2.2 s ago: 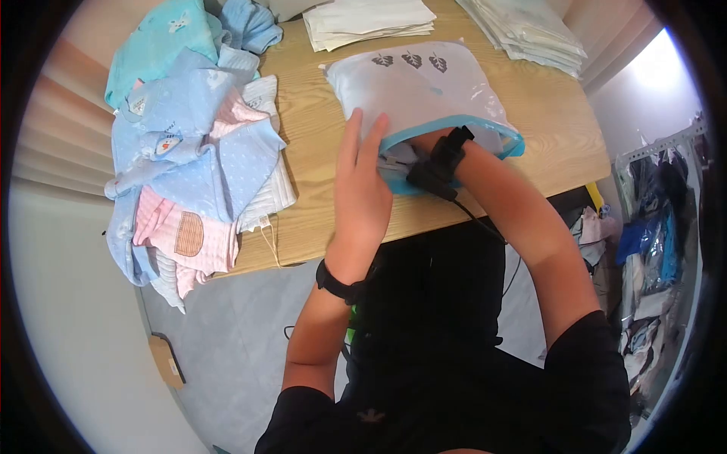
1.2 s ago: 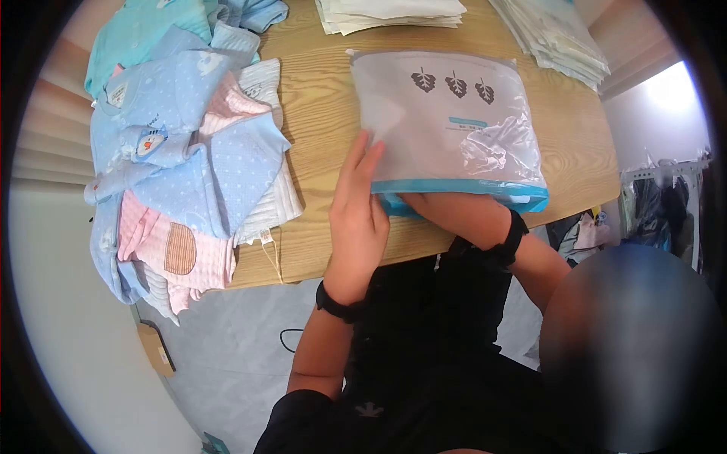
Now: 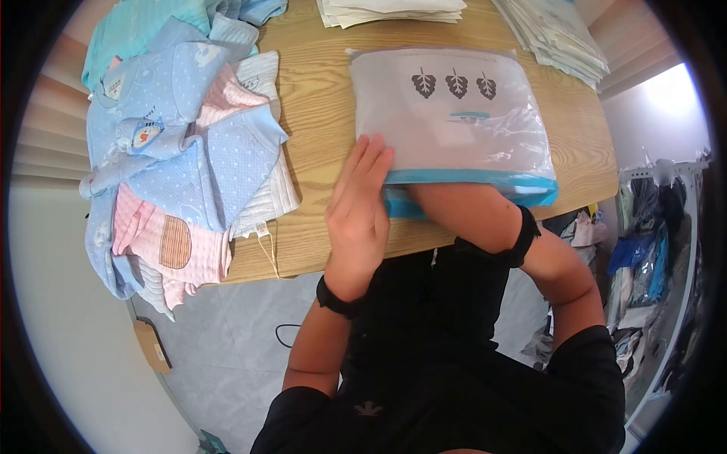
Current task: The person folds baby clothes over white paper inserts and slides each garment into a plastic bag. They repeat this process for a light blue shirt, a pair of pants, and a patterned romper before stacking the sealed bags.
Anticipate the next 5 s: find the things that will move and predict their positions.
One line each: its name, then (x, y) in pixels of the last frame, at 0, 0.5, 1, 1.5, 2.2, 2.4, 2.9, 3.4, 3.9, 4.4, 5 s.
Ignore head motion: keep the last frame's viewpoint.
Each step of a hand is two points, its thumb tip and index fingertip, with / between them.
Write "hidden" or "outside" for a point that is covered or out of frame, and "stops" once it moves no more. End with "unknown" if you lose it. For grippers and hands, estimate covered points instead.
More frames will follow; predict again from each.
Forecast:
blue-edged plastic bag with folded light blue garment: (452, 125) (430, 118) (468, 146) (472, 137) (459, 115) (481, 156) (508, 317) (610, 107) (564, 21) (562, 15) (572, 23)
left hand: (368, 181)/(387, 149) (377, 183)/(397, 156) (370, 152)/(366, 122) (412, 163)/(448, 121) (443, 200)/(471, 158) (419, 255)/(454, 209) (405, 390)/(450, 385) (348, 175)/(345, 144) (362, 195)/(358, 176) (361, 192)/(360, 176) (363, 196)/(365, 183)
right hand: (420, 184)/(396, 158) (410, 208)/(399, 193) (530, 171)/(536, 118) (499, 170)/(490, 137) (480, 153)/(474, 124) (509, 255)/(497, 236) (461, 344)/(452, 293) (635, 171)/(617, 141) (576, 38)/(571, 38) (576, 88)/(566, 83) (582, 40)/(568, 50)

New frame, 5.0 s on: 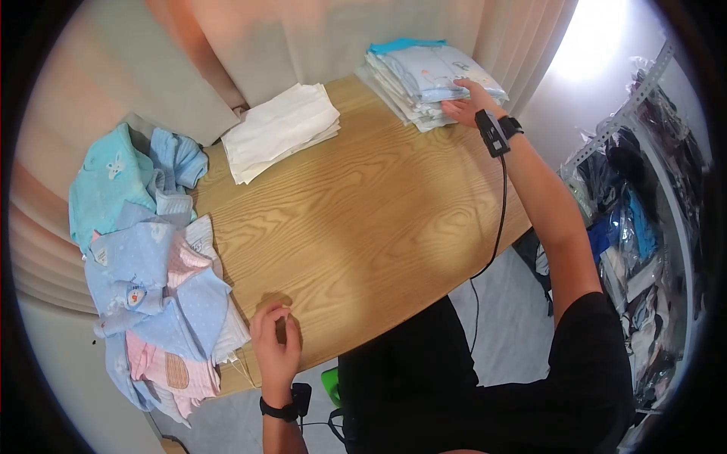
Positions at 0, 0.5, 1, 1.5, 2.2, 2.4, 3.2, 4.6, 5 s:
blue-edged plastic bag with folded light blue garment: (438, 69) (433, 64) (314, 202) (259, 292) (261, 285) (260, 286) (267, 255) stops
stack of empty plastic bags: (416, 102) (416, 102) (416, 102) (416, 102) (421, 73) (426, 75) (462, 315) (446, 347) (515, 222)
left hand: (288, 321)/(285, 313) (287, 321)/(283, 312) (288, 335)/(273, 298) (234, 333)/(226, 319) (236, 336)/(218, 323) (235, 334)/(214, 325) (346, 383)/(345, 353) (395, 376)/(377, 347) (456, 237)/(451, 217)
right hand: (453, 81)/(448, 97) (442, 68)/(442, 71) (373, 252)/(359, 220) (462, 131)/(454, 144) (439, 78)/(430, 81) (438, 93)/(433, 97) (474, 347)/(465, 329) (514, 324)/(506, 288) (569, 202)/(558, 182)

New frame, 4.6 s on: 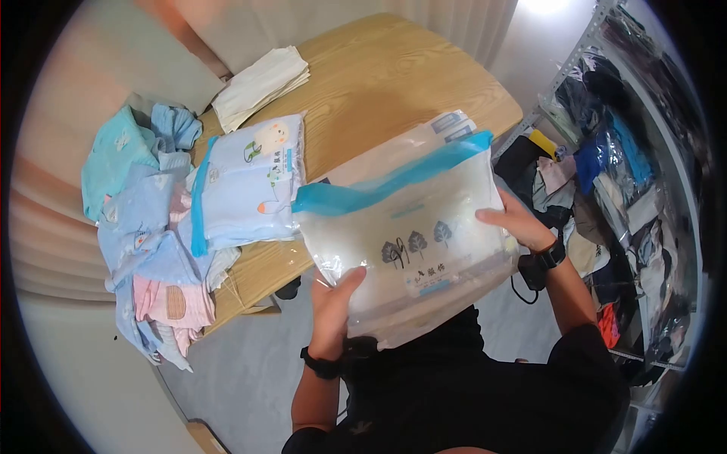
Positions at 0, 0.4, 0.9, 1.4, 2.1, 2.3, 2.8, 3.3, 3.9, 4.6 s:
blue-edged plastic bag with folded light blue garment: (250, 184) (250, 184) (250, 184) (250, 184) (284, 176) (291, 180) (314, 190) (329, 209) (335, 83) (369, 34)
stack of empty plastic bags: (407, 233) (452, 111) (445, 98) stops
left hand: (361, 270)/(346, 245) (400, 127)/(398, 116) (411, 98)/(405, 98) (234, 256)/(229, 254) (260, 256)/(269, 233) (257, 235)/(269, 225) (323, 314)/(338, 291) (266, 244)/(272, 231) (331, 199)/(332, 159) (322, 161)/(336, 155)
right hand: (481, 214)/(472, 185) (521, 98)/(512, 86) (503, 71)/(501, 56) (523, 146)/(515, 141) (464, 212)/(449, 206) (401, 258)/(375, 248) (355, 234)/(355, 215) (383, 233)/(362, 209) (380, 44)/(378, 44) (389, 35)/(392, 39)

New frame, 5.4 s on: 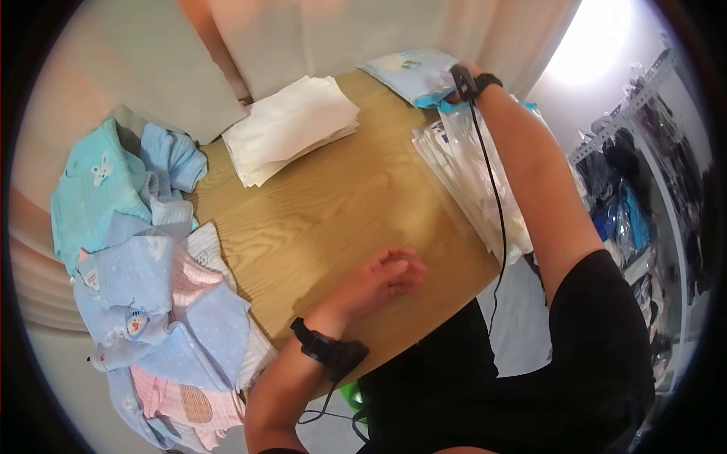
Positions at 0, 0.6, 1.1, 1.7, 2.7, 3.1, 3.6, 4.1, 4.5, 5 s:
stack of empty plastic bags: (477, 182) (477, 182) (501, 163) (506, 153) stops
light blue patterned baby romper: (152, 322) (152, 322) (152, 322) (152, 322) (152, 322) (152, 322) (148, 328) (381, 400) (467, 330) (345, 323)
left hand: (400, 263)/(411, 253) (400, 264)/(410, 251) (401, 265)/(409, 252) (400, 264)/(409, 251) (400, 262)/(408, 250) (294, 316)/(281, 297) (141, 337)/(115, 346) outside (346, 376)/(325, 319) (280, 400)/(284, 364)
right hand: (450, 85)/(456, 80) (596, 180)/(616, 150) (563, 205)/(546, 195) (533, 247)/(544, 226) (435, 279)/(424, 255) (434, 291)/(427, 279) (433, 291)/(426, 280) (428, 338)/(404, 329) (405, 348)/(391, 300) (384, 344)/(369, 306)

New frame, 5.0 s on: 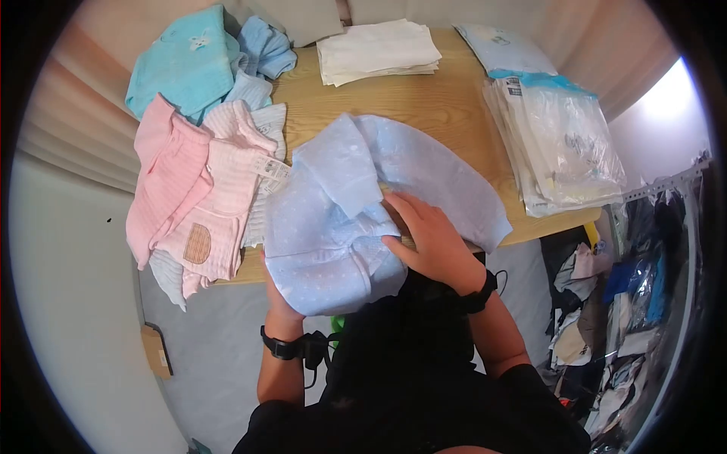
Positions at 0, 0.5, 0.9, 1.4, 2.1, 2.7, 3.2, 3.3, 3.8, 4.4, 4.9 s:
light blue patterned baby romper: (363, 210) (369, 210) (355, 197) (367, 160) (364, 175) (360, 169) (344, 175) (344, 175) (344, 175) (336, 185) (349, 187)
white paper insert sheet: hidden hidden hidden hidden hidden hidden (372, 47) (371, 48) (357, 48) (354, 184) (361, 170)
left hand: (274, 252)/(295, 226) (285, 225)/(302, 196) (299, 181)/(294, 150) (291, 159)/(285, 147) (286, 242)/(266, 207) (252, 231)/(214, 194) (257, 224)/(250, 204) (259, 224)/(251, 202) (262, 225)/(255, 200) (252, 228)/(238, 212) (283, 209)/(263, 185)
right hand: (388, 241)/(390, 199) (393, 224)/(395, 184) (406, 158)/(399, 121) (475, 157)/(500, 128) (439, 254)/(441, 224) (410, 116)/(404, 111) (410, 82)/(394, 70) (407, 80)/(390, 69) (404, 58)/(385, 47) (362, 143)/(340, 113) (421, 209)/(427, 159)

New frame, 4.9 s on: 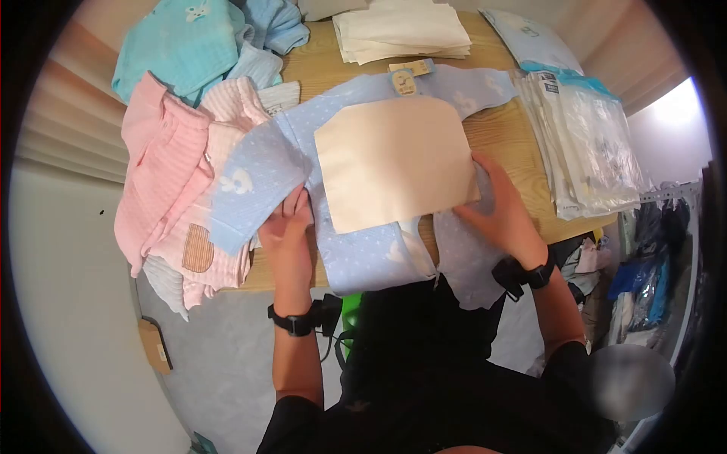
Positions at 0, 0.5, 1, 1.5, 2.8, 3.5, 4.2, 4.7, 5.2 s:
light blue patterned baby romper: (381, 182) (387, 200) (383, 192) (402, 189) (401, 183) (401, 183) (403, 185) (403, 191) (410, 192)
white paper insert sheet: (395, 162) (383, 135) (381, 144) (393, 148) stops
left hand: (305, 209)/(277, 178) (321, 208)/(287, 178) (345, 212)/(304, 181) (381, 216)/(362, 164) (370, 205)/(353, 179) (367, 209)/(350, 172) (369, 210)/(344, 166) (352, 213)/(354, 174) (357, 168)/(367, 150)
right hand: (461, 210)/(471, 154) (446, 156)/(443, 121) (437, 187)/(439, 147) (440, 177)/(447, 148) (442, 178)/(440, 154) (447, 172)/(451, 145) (447, 134)/(445, 100) (459, 186)/(459, 144) (479, 220)/(483, 186)

